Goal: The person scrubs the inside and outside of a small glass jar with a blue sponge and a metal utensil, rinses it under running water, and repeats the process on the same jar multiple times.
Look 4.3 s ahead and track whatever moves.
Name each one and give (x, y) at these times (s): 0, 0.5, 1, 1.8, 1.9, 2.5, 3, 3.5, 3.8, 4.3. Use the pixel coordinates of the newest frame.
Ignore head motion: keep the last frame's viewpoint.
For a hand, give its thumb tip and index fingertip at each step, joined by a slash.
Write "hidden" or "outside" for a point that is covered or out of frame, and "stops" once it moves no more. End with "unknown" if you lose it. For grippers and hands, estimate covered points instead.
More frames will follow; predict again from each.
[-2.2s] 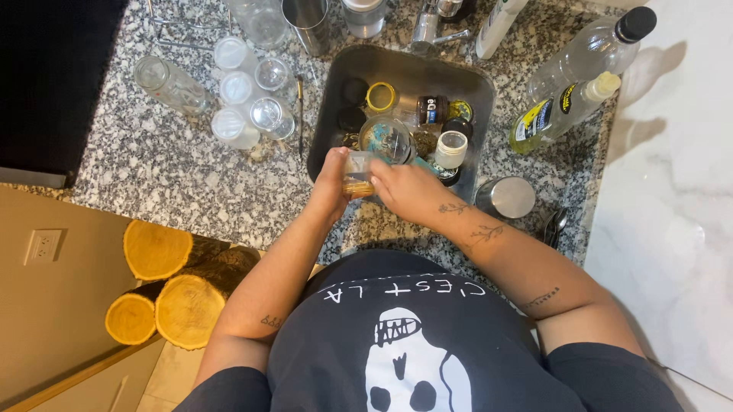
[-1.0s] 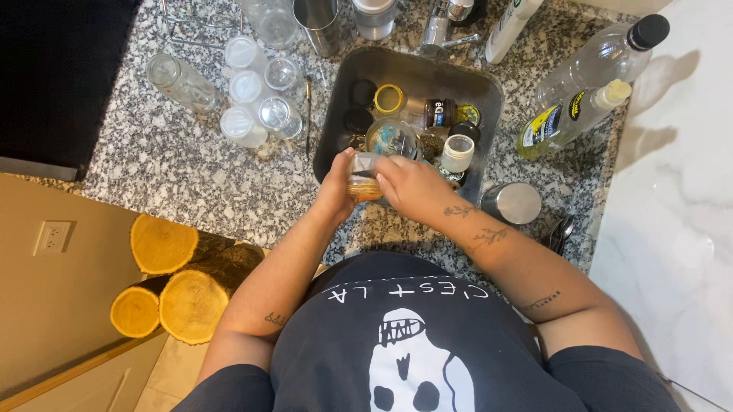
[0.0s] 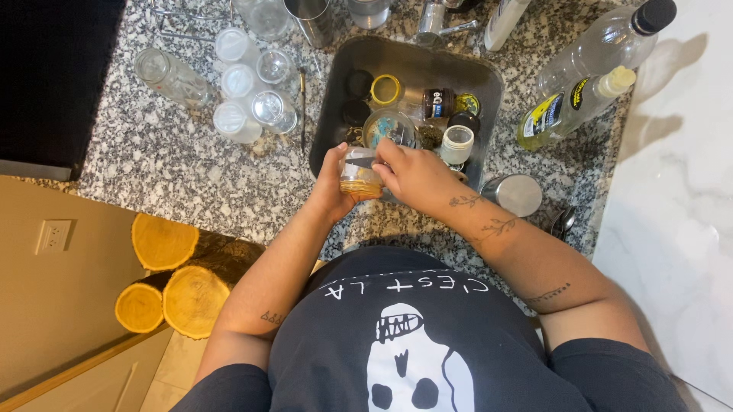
small glass jar with amber rim: (361, 172) (362, 172) (365, 164) (365, 156) (365, 156) (394, 140) (415, 110) (425, 110) (426, 107) (413, 118)
metal knife with wooden handle: (364, 162) (367, 171) (376, 160) (392, 141) (398, 134) (461, 107) (460, 108) (468, 110) (463, 76) (436, 92)
chrome faucet lever: (462, 27) (462, 27) (462, 27) (462, 27) (462, 27) (478, 42) (469, 42) (468, 41) hidden hidden
left hand: (345, 145)/(369, 155) (351, 145)/(363, 152) (350, 138)/(364, 147) (342, 141)/(343, 137) (342, 141)/(344, 137) (385, 110)/(399, 125) (408, 77)/(416, 93) (421, 78)/(423, 91) (428, 78)/(422, 81) (407, 84)/(406, 92)
right hand: (377, 171)/(383, 161) (382, 175)/(382, 165) (383, 169)/(386, 156) (389, 154)/(395, 154) (402, 144)/(402, 135) (482, 54)/(483, 35) (469, 54)/(468, 35) (469, 46)/(468, 36) (472, 79)/(465, 83) (441, 107)/(444, 101)

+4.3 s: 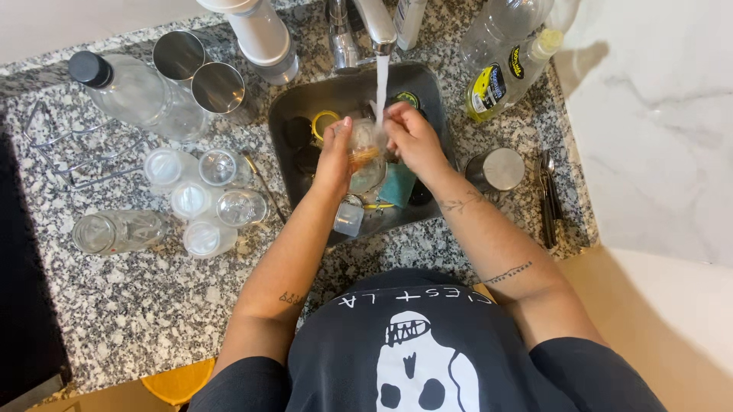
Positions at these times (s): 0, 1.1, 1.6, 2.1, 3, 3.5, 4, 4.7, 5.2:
small glass jar with amber rim: (365, 142) (374, 148) (369, 171) (370, 173) (369, 176) (369, 175) (367, 182) (368, 188) (366, 189)
metal knife with wooden handle: (377, 112) hidden (380, 154) (382, 166) (378, 168) (378, 158) (376, 166) (374, 180) (370, 186)
left hand: (346, 117)/(345, 121) (352, 135)/(369, 126) (348, 151)/(365, 143) (355, 153)/(369, 148) (357, 155)/(365, 149) (354, 153)/(363, 148) (361, 155)/(366, 155) (361, 158)/(368, 168) (360, 160)/(363, 168)
right hand: (389, 123)/(388, 116) (403, 41)/(393, 49) (388, 159)/(391, 158) (387, 170)/(392, 171) (385, 173)/(387, 171) (386, 164)/(390, 162) (386, 168)/(381, 159) (382, 181)/(374, 172) (376, 186)/(370, 179)

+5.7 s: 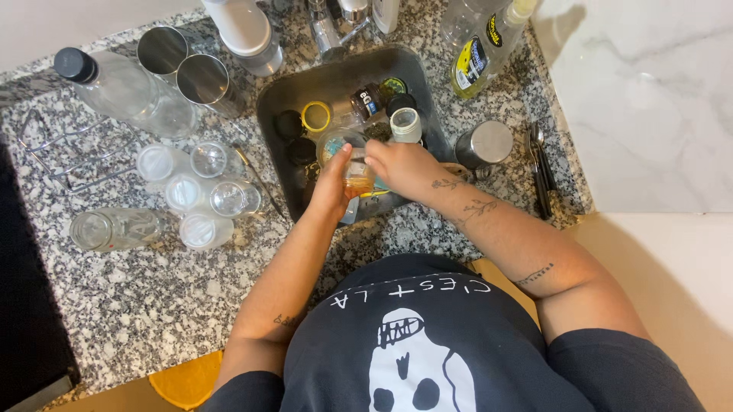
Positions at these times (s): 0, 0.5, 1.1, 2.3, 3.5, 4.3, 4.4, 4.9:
small glass jar with amber rim: (359, 172) (356, 168) (355, 168) (338, 160) (353, 177) (356, 178) stops
metal knife with wooden handle: (360, 159) (360, 160) (358, 158) (372, 153) (363, 165) (360, 163) (359, 166) (388, 159)
left hand: (350, 143)/(356, 152) (344, 141)/(354, 152) (342, 138)/(350, 149) (335, 150)/(322, 143) (334, 153)/(346, 155) (339, 154)/(349, 155) (338, 156)/(347, 159) (339, 164)/(353, 164)
right hand: (368, 160)/(362, 152) (368, 162)/(362, 156) (367, 160)/(360, 154) (384, 154)/(370, 145) (370, 168)/(370, 168) (369, 165)/(363, 162) (368, 166)/(361, 163) (395, 168)/(392, 167)

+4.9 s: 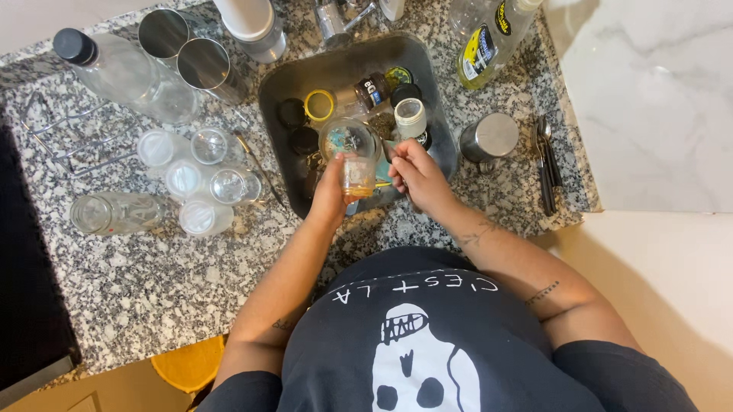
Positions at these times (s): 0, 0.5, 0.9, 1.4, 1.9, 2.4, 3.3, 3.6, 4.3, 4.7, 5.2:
metal knife with wooden handle: (389, 151) (375, 155) (369, 157) (367, 150) (367, 144) (362, 156) (361, 151) stops
left hand: (340, 155)/(354, 155) (346, 156)/(360, 156) (350, 156)/(360, 153) (347, 154)/(359, 153) (343, 153)/(357, 152) (343, 155)/(352, 152) (342, 153)/(350, 155) (343, 150)/(347, 149) (344, 146)/(352, 151) (340, 141)/(349, 147) (337, 139)/(345, 142)
right hand: (396, 160)/(393, 159) (388, 158)/(381, 155) (381, 163)/(381, 161) (380, 157)/(375, 149) (381, 151)/(374, 145) (375, 155)/(370, 155) (375, 157)/(369, 152) (376, 153)/(370, 145) (374, 153)/(369, 147) (370, 150)/(365, 144) (368, 153)/(362, 148)

